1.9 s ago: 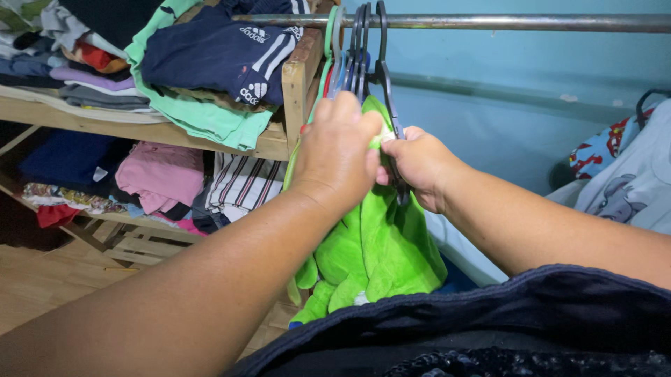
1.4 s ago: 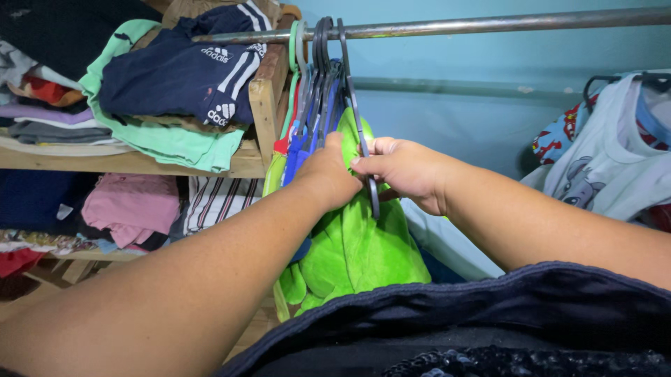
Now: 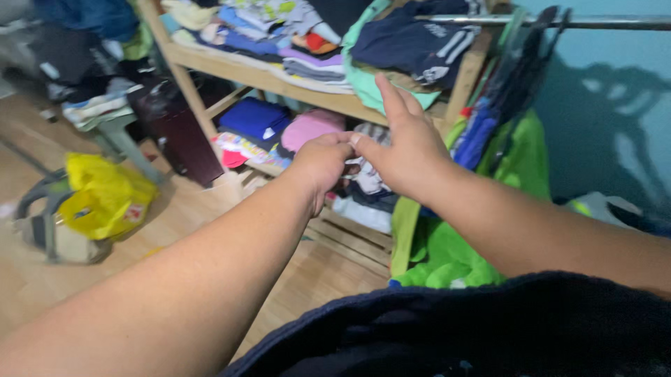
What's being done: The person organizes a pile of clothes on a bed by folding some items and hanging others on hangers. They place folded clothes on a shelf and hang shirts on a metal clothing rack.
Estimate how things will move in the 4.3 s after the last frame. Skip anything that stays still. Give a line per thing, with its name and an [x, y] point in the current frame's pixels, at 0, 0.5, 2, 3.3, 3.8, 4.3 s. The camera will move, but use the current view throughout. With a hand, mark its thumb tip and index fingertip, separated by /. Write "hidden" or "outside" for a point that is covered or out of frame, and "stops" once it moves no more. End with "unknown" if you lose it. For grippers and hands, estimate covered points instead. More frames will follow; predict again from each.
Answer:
blue shorts: [84, 17] [84, 17] [84, 17] outside [127, 1] [138, 40]
left hand: [359, 148]/[368, 143] [136, 153]/[149, 147] [4, 11]/[7, 14] [64, 9]/[69, 13] [104, 10]/[106, 14] [101, 29]/[110, 36]
right hand: [358, 143]/[384, 75] [112, 150]/[123, 80] [14, 11]/outside outside outside outside

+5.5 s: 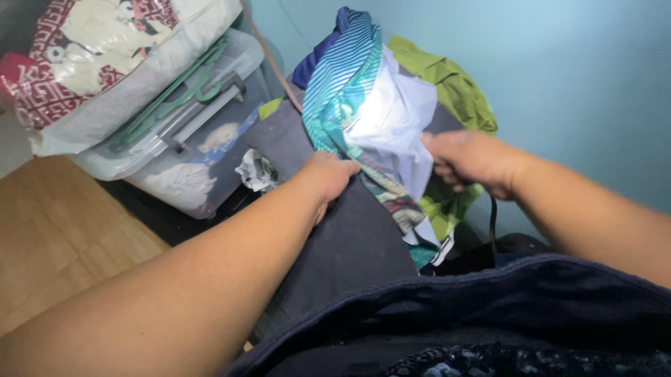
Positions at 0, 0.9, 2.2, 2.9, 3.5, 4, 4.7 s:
pale blue shirt with teal stripes: [369, 110] [350, 11] [369, 101] [354, 94] [360, 93] [396, 95] [406, 94]
brown power cord: [275, 68] outside [497, 70] [498, 58] [475, 86] [464, 73] [396, 13]
left hand: [361, 166]/[351, 169] [376, 8]/[357, 20] [298, 165]/[292, 134] [290, 178]/[299, 143] [313, 166]/[297, 162] [410, 92]/[392, 52] [433, 57]/[405, 37]
right hand: [422, 139]/[437, 166] outside/[581, 21] [514, 89]/[504, 103] [519, 78]/[522, 88] [478, 116]/[483, 129] [464, 98]/[477, 83] [469, 97]/[478, 88]

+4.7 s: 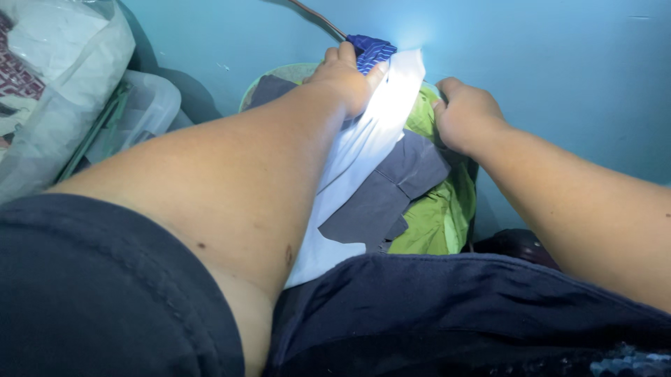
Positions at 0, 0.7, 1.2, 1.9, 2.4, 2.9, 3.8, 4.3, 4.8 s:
pale blue shirt with teal stripes: [367, 131] [369, 120] [353, 121] [296, 93] [205, 126] [247, 143] [304, 165] [319, 179] [352, 234]
brown power cord: [327, 23] [308, 12] [282, 22] [403, 36] [362, 20] [351, 46] [223, 46] stops
left hand: [383, 65]/[344, 43] [367, 93]/[341, 63] [374, 59]/[335, 44] outside outside unknown
right hand: [436, 102]/[442, 88] [434, 103]/[437, 87] [426, 105]/[419, 100] [400, 66]/[393, 63] [419, 21]/[404, 30] [415, 45]/[402, 51] [386, 88]/[381, 69] [384, 92]/[387, 73] [365, 222]/[369, 128]

